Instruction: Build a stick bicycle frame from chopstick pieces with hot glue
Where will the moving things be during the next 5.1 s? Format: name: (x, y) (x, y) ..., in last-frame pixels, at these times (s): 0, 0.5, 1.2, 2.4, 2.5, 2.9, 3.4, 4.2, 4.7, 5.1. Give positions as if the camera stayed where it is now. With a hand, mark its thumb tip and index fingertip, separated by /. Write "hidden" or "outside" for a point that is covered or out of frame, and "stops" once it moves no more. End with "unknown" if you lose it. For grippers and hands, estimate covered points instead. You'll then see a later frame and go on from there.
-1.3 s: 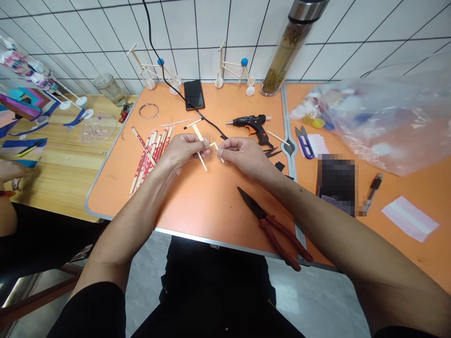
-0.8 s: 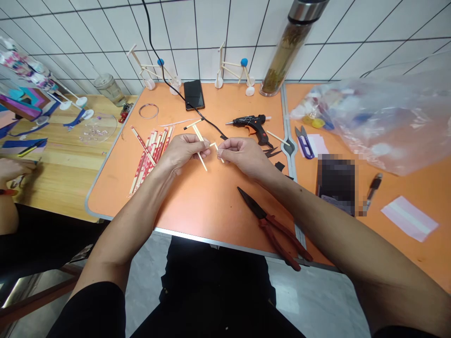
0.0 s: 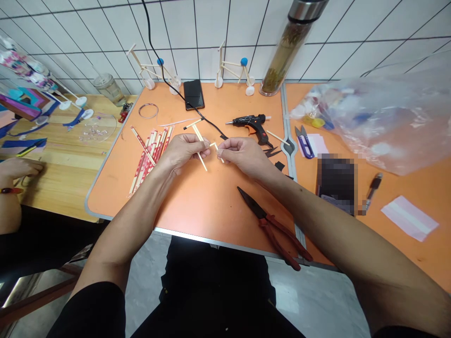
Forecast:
wooden chopstick frame: (204, 143) (204, 143) (203, 142) (199, 139) (198, 139) (198, 137) (197, 134) (191, 129) (187, 124) (198, 130)
left hand: (215, 143)/(208, 146) (215, 143)/(205, 146) (216, 142)/(207, 145) (211, 138)/(203, 142) (210, 137)/(202, 141) (210, 135)/(204, 138) (210, 136)/(204, 140) (205, 130)/(200, 131) (200, 125)/(197, 123) (203, 130)/(208, 128)
right hand: (217, 155)/(218, 154) (217, 153)/(218, 153) (216, 154)/(218, 153) (221, 140)/(222, 148) (223, 139)/(224, 147) (225, 137)/(228, 142) (222, 141)/(224, 145) (221, 138)/(224, 144) (212, 146)/(218, 149) (216, 139)/(222, 143)

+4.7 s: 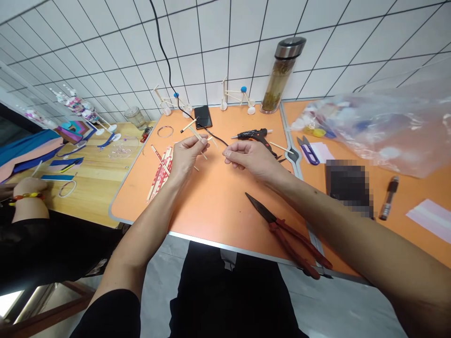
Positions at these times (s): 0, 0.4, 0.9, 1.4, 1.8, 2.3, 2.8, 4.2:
wooden chopstick frame: (199, 138) (207, 142) (221, 156) (221, 152) (224, 146) (218, 140) (215, 144) (200, 139)
black hot glue gun: (254, 135) (254, 135) (254, 135) (254, 135) (254, 135) (254, 135) (254, 135) (259, 113)
left hand: (209, 138)/(207, 137) (212, 142)/(216, 141) (218, 153)/(220, 147) (217, 152)/(218, 149) (210, 153)/(219, 142) (224, 147)/(220, 141) (223, 147)/(221, 147) (208, 137)/(206, 137)
right hand: (220, 154)/(225, 157) (223, 148)/(229, 152) (222, 151)/(228, 158) (218, 168)/(224, 169) (221, 158)/(225, 162) (218, 156)/(222, 160) (216, 160)/(220, 166) (260, 127)/(269, 121)

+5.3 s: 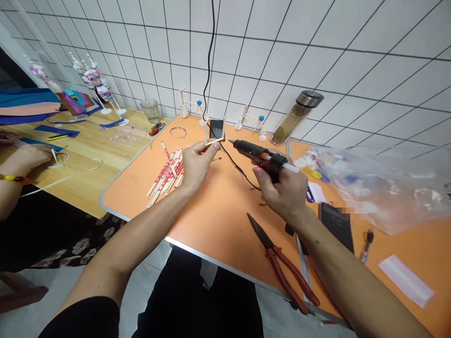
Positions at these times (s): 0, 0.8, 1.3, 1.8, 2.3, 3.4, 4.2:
left hand: (222, 141)/(220, 142) (225, 145)/(225, 146) stops

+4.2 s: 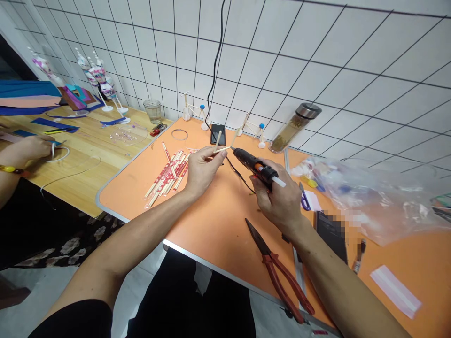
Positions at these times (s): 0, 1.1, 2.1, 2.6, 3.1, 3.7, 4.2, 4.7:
black hot glue gun: (257, 167) (259, 166) (261, 164) (270, 157) (266, 159) (267, 159) (277, 154) (279, 152)
right hand: (253, 178)/(253, 158) (255, 177)/(256, 157) (255, 176)/(258, 158) (264, 169)/(261, 165) (259, 171)/(257, 168) (261, 170)/(258, 167) (270, 164)/(267, 162) (275, 163)/(267, 163)

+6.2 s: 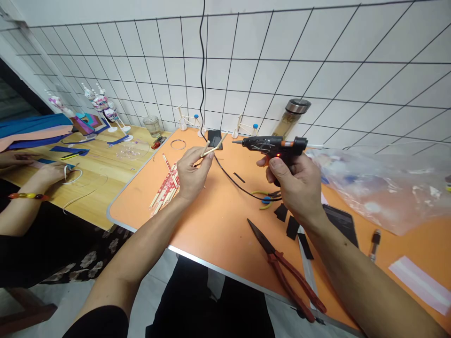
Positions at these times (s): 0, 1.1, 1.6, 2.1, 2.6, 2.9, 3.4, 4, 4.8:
wooden chopstick frame: (209, 150) (214, 154) (217, 157) stops
black hot glue gun: (274, 146) (270, 175) (250, 179) stops
right hand: (270, 157)/(265, 160) (261, 188)/(267, 163) (251, 190)/(249, 168) (251, 186)/(248, 169) stops

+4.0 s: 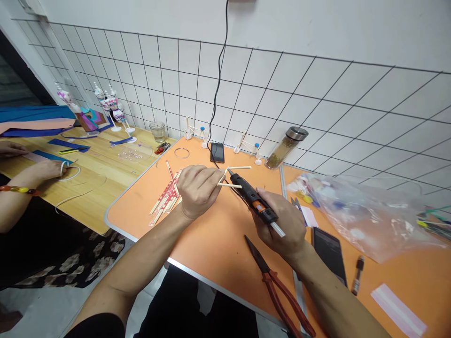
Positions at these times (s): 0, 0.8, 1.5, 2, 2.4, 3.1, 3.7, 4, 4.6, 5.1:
wooden chopstick frame: (225, 176) (225, 175) (225, 175) (225, 175) (225, 173) (218, 168) (224, 173) (226, 169) (236, 181) (231, 180)
black hot glue gun: (254, 199) (254, 199) (254, 199) (254, 199) (254, 196) (270, 174) (282, 182) (281, 180) (257, 188) (246, 186)
left hand: (221, 176)/(226, 174) (221, 175)/(226, 175) (221, 175)/(225, 174) (220, 175)/(225, 174) (219, 175)/(226, 174) (224, 167)/(223, 169) (232, 175)/(225, 174) (233, 170)/(227, 171) (240, 182)/(234, 185) (236, 180)/(233, 183)
right hand: (255, 207)/(256, 190) (256, 206)/(254, 190) (254, 206)/(255, 191) (256, 207)/(256, 189) (256, 205)/(253, 189) (269, 182)/(263, 185) (285, 187)/(275, 190) (286, 185)/(274, 187) (255, 193)/(256, 175) (252, 200)/(242, 184)

